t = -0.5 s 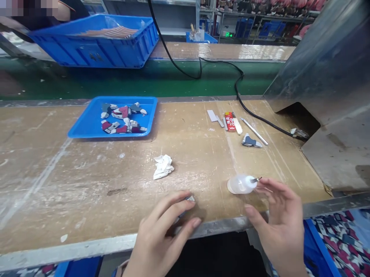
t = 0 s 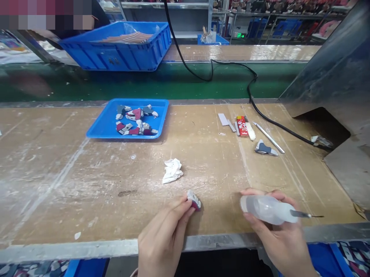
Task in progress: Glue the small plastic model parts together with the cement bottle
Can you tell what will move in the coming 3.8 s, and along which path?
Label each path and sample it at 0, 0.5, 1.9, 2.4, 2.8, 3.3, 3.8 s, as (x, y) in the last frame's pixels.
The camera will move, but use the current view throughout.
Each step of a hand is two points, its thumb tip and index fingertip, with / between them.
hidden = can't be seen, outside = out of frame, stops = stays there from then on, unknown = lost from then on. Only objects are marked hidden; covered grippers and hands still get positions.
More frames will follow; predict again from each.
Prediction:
small gray, white and maroon model part: (194, 201) (198, 210) (198, 215) (206, 224) (205, 218) stops
translucent needle-tip cement bottle: (269, 209) (280, 213) (272, 244) (273, 248) (269, 246) (259, 249) (255, 250)
left hand: (187, 210)/(191, 206) (183, 229)/(197, 224) (189, 233)/(202, 234) (201, 233)/(206, 230) (201, 224)/(201, 233) (201, 218)/(199, 231) (202, 219)/(200, 232)
right hand: (247, 216)/(262, 199) (289, 218)/(273, 204) (268, 240)/(269, 223) (267, 246)/(270, 229) (256, 242)/(264, 229) (241, 246)/(255, 231) (235, 243)/(252, 233)

